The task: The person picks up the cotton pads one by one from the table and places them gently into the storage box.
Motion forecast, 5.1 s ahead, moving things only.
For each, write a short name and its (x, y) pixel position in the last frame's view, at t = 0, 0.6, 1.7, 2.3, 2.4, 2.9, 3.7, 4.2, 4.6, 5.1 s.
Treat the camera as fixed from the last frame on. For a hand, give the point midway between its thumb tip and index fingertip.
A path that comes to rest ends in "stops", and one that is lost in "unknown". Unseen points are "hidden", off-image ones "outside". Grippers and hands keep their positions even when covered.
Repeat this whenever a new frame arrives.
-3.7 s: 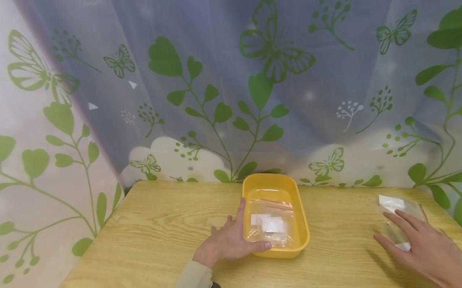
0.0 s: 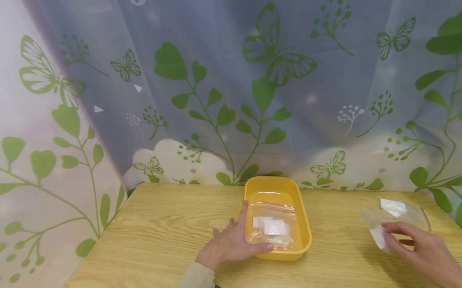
cotton pad in clear zip bag: (378, 233) (360, 223) (325, 208) (304, 206) (301, 207) (287, 205) (271, 212) (274, 217) (277, 223) (278, 227)
right hand: (373, 228) (357, 218) (326, 207) (306, 205) (303, 204) (290, 202) (273, 206) (274, 210) (276, 217) (275, 210)

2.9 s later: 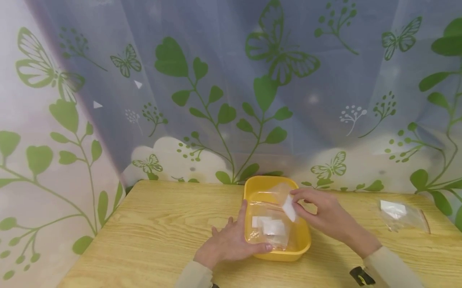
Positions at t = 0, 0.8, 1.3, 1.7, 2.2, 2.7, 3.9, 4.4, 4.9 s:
cotton pad in clear zip bag: (287, 206) (271, 212) (273, 217) (276, 223) (277, 227) stops
right hand: (291, 203) (273, 207) (274, 210) (275, 217) (275, 210) (281, 204) (315, 206) (329, 207) (344, 209)

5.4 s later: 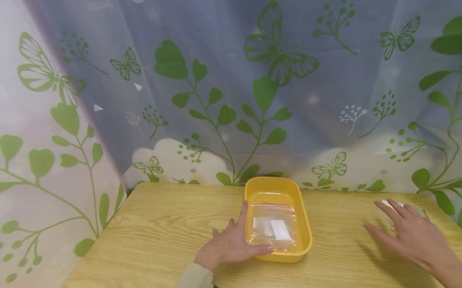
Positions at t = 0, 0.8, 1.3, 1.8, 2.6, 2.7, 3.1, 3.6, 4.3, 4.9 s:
cotton pad in clear zip bag: (394, 205) (394, 205) (394, 205) (397, 210) (391, 215) (390, 216) (387, 214) (387, 218) (385, 218) (383, 219)
right hand: (362, 211) (385, 206) (391, 203) (393, 201) (388, 210) (388, 211) (386, 212) (385, 216) (384, 215) (381, 216)

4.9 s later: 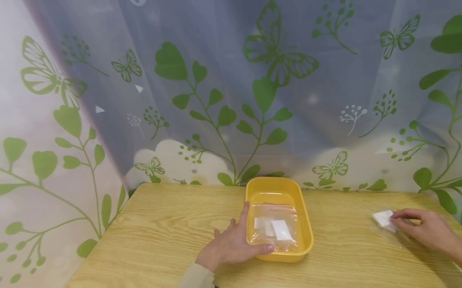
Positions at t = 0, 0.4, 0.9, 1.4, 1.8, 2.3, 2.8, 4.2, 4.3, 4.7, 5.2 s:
cotton pad in clear zip bag: (384, 218) (380, 217) (375, 216) (362, 217) (353, 217) (335, 216) (318, 213) (285, 214) (282, 214) (274, 218) (272, 231)
right hand: (382, 216) (380, 216) (374, 217) (364, 219) (355, 219) (338, 218) (322, 215) (290, 215) (288, 215) (280, 218) (274, 230)

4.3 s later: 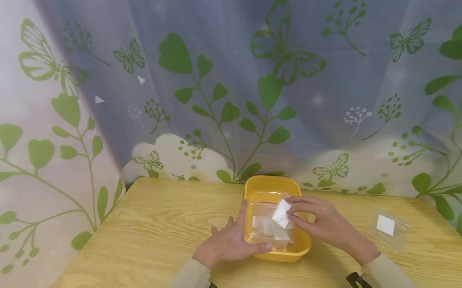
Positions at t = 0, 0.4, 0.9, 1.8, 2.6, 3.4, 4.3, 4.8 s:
cotton pad in clear zip bag: (282, 214) (274, 217) (271, 230) stops
right hand: (287, 215) (279, 218) (273, 230) (279, 220) (306, 210) (336, 216) (365, 218) (374, 218)

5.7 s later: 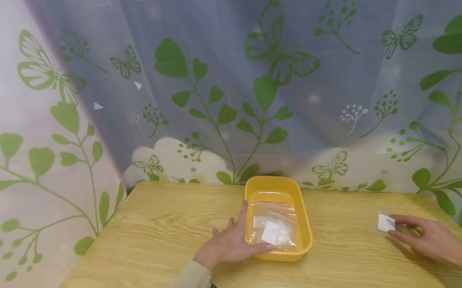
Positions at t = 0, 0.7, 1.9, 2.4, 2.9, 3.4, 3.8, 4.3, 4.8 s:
cotton pad in clear zip bag: (386, 224) (386, 230) (369, 227) (360, 226) (348, 221) (334, 217) (321, 215) (303, 212) (285, 209)
right hand: (381, 219) (382, 228) (366, 226) (358, 226) (348, 220) (335, 217) (324, 215) (305, 212) (289, 209)

